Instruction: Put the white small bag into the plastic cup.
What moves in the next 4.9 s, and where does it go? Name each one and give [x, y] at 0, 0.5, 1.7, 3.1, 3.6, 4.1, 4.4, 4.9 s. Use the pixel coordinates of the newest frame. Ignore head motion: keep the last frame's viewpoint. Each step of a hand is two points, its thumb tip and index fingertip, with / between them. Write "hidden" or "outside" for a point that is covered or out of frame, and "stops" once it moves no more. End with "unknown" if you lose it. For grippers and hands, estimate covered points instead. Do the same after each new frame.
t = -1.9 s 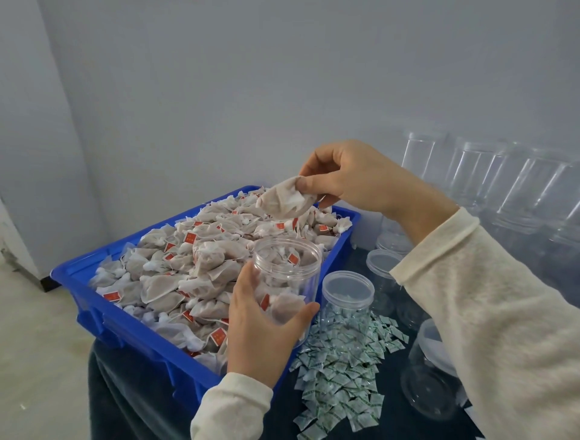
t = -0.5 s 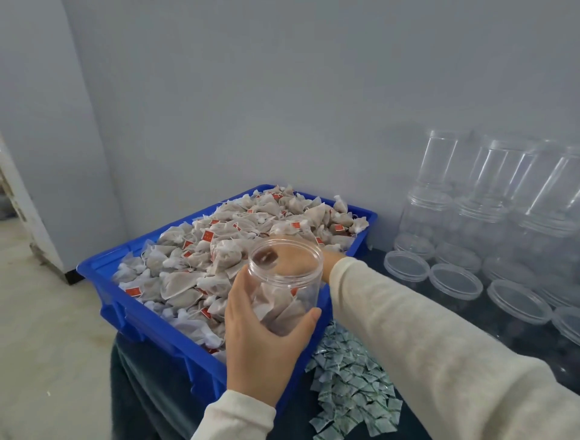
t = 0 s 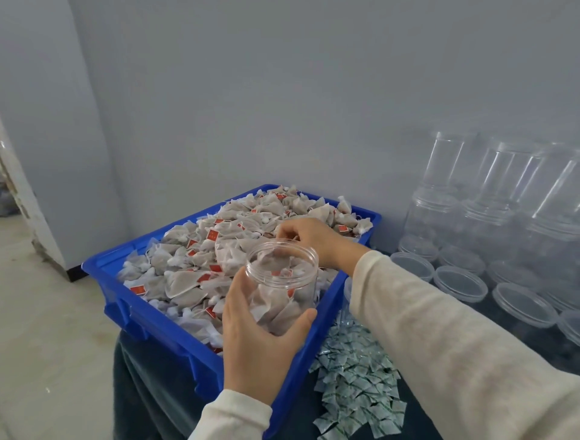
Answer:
clear plastic jar: [282, 289] [293, 288] [305, 287] [291, 287] [296, 291] stops
white tea bag: hidden [315, 190] [307, 300] hidden hidden hidden hidden hidden
white tea bag: hidden hidden hidden hidden [313, 223] [323, 206] [317, 231] [293, 306]
left hand: [317, 319]/[256, 264] [328, 315]/[260, 261] [341, 315]/[273, 262] [330, 321]/[267, 262] [334, 322]/[269, 266] [334, 323]/[264, 265] stops
right hand: [268, 249]/[278, 250] [322, 180]/[326, 173] [314, 222]/[318, 223] [290, 284]/[296, 289] [312, 222]/[307, 214] [317, 199]/[317, 199] [308, 223]/[311, 223] [297, 229]/[304, 232]

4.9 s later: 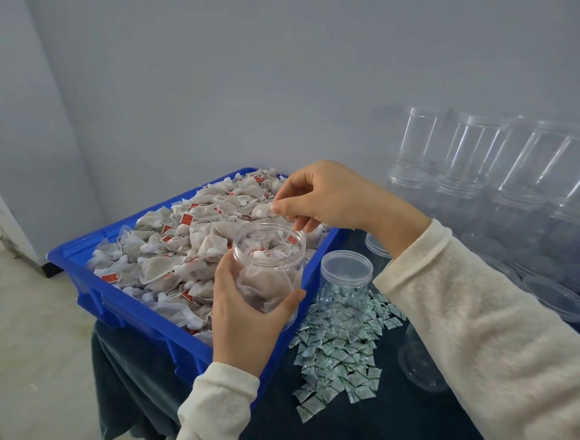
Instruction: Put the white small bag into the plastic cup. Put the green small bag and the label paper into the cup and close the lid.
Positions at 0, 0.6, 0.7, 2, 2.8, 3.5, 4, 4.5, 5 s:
clear plastic jar: [269, 270] [270, 270] [269, 270] [273, 271] [274, 272] [275, 279] [273, 276] [275, 271] [330, 298]
white tea bag: hidden hidden hidden [291, 217] [281, 203] [270, 267] [270, 280] [270, 275] [325, 303]
left hand: [308, 297]/[237, 246] [308, 299]/[236, 246] [307, 299]/[240, 246] [311, 302]/[246, 246] [314, 303]/[247, 249] [316, 303]/[244, 247] [311, 296]/[251, 248] [312, 301]/[254, 247] [369, 344]/[307, 272]
right hand: [267, 207]/[274, 209] [283, 228]/[280, 226] [281, 239]/[278, 236] [278, 220]/[287, 219] [277, 173]/[293, 170] [255, 245]/[272, 268] [249, 227]/[267, 285] [334, 159]/[293, 228] [364, 358]/[362, 357]

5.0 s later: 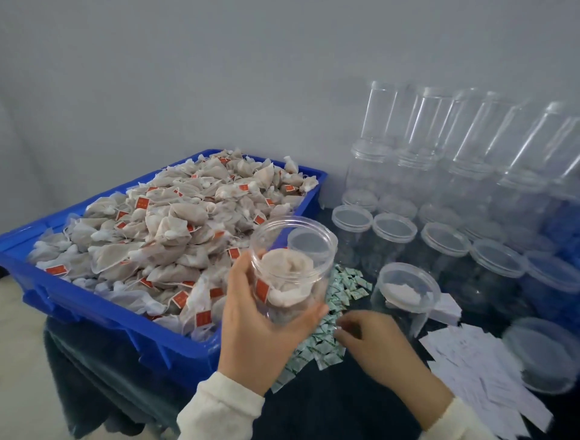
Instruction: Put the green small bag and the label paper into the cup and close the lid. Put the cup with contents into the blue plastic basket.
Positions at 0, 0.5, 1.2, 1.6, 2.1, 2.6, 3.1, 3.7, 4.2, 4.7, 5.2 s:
clear plastic jar: [291, 270] [297, 324] [327, 333] [345, 343] [421, 369] [432, 368] [454, 374] [466, 381] [464, 381] [469, 379] [498, 389]
white tea bag: [285, 276] [292, 328] [323, 339] [342, 344] [416, 369] [426, 369] [445, 374] [457, 400] [456, 399] [459, 398] hidden
small green sachet: hidden [333, 337] [331, 318] [349, 342] [422, 372] [432, 371] [453, 377] hidden hidden hidden hidden
white paper label: hidden hidden hidden hidden hidden [513, 389] [555, 359] [475, 368] [473, 367] [470, 365] [507, 371]
left hand: [329, 311]/[267, 246] [331, 371]/[275, 300] [365, 383]/[309, 301] [385, 400]/[327, 310] outside/[402, 333] [477, 430]/[409, 332] outside/[434, 337] outside/[451, 338] outside/[449, 339] [510, 439]/[448, 336] outside/[472, 333]
right hand: [331, 328]/[330, 327] [324, 339]/[323, 336] [340, 308]/[339, 305] [360, 324]/[347, 317] [478, 387]/[489, 396] [504, 380]/[498, 396] [552, 356]/[570, 338] [471, 342]/[459, 315] [463, 340]/[453, 318] [491, 325]/[473, 313] [487, 408]/[465, 306]

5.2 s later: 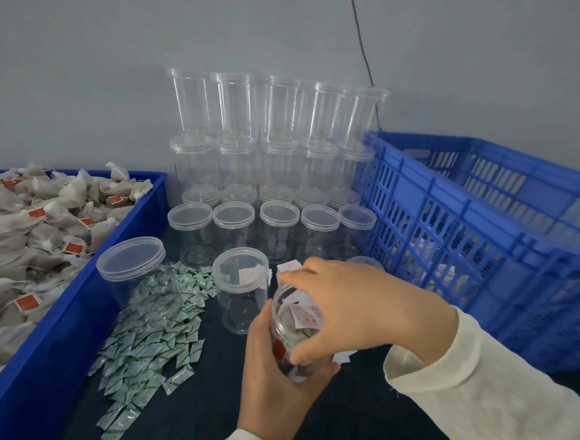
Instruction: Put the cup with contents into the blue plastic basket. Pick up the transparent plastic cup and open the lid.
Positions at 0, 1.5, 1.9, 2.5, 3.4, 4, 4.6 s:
clear plastic lid: [240, 269] [240, 269] [240, 269] [240, 269] [240, 269] [230, 266] [227, 264]
left hand: [343, 368]/[286, 293] [325, 325]/[294, 280] [329, 328]/[302, 281] [322, 332]/[300, 292] [228, 330]/[226, 313] [243, 316]/[210, 284] [265, 318]/[202, 274]

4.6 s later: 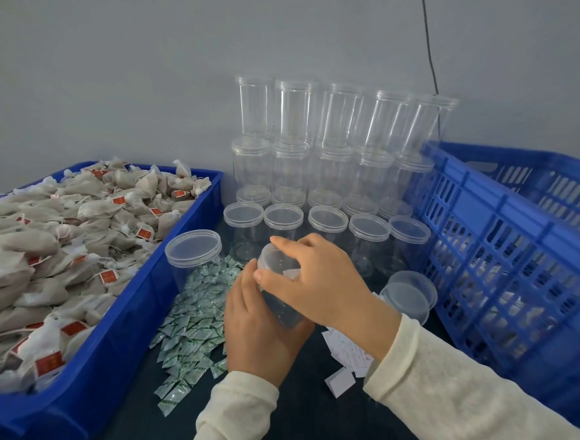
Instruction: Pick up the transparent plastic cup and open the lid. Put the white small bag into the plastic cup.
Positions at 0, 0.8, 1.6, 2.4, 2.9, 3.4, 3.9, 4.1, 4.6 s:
clear plastic jar: [283, 295] [283, 309] [293, 336] [293, 355] [302, 337] [311, 350] [304, 327] [300, 326] [299, 334]
clear plastic lid: [281, 263] [292, 281] [312, 297] [322, 277] [308, 276] [331, 296] [411, 230] [417, 266] [410, 283]
left hand: [312, 321]/[256, 270] [308, 334]/[270, 268] [319, 358]/[299, 284] [304, 306]/[351, 323] [324, 357]/[313, 291] [327, 352]/[312, 285] [321, 340]/[303, 278] [317, 340]/[294, 277] [321, 348]/[293, 278]
right hand: [259, 269]/[268, 230] [297, 275]/[293, 209] [315, 329]/[271, 274] [328, 294]/[266, 251] [314, 245]/[284, 223] [331, 313]/[285, 277] [404, 227]/[429, 215] [395, 272]/[430, 267] [392, 289]/[411, 279]

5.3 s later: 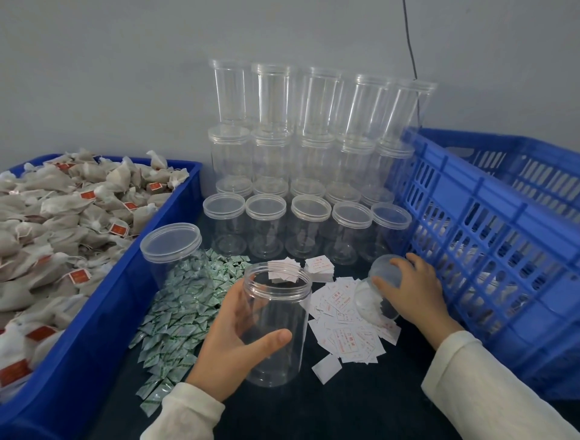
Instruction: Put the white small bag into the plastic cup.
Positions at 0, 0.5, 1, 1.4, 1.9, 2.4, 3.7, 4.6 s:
clear plastic jar: [275, 325] [243, 315] [105, 314] outside outside outside outside [0, 306]
clear plastic lid: [389, 275] [382, 284] hidden hidden hidden hidden hidden hidden
left hand: [293, 339]/[264, 275] [265, 334]/[227, 268] [142, 334]/[77, 261] [63, 330]/outside [37, 320]/outside [50, 304]/outside [55, 313]/outside [51, 316]/outside
right hand: [374, 276]/[392, 259] [341, 227]/[344, 213] [92, 193]/[97, 186] outside outside outside outside outside

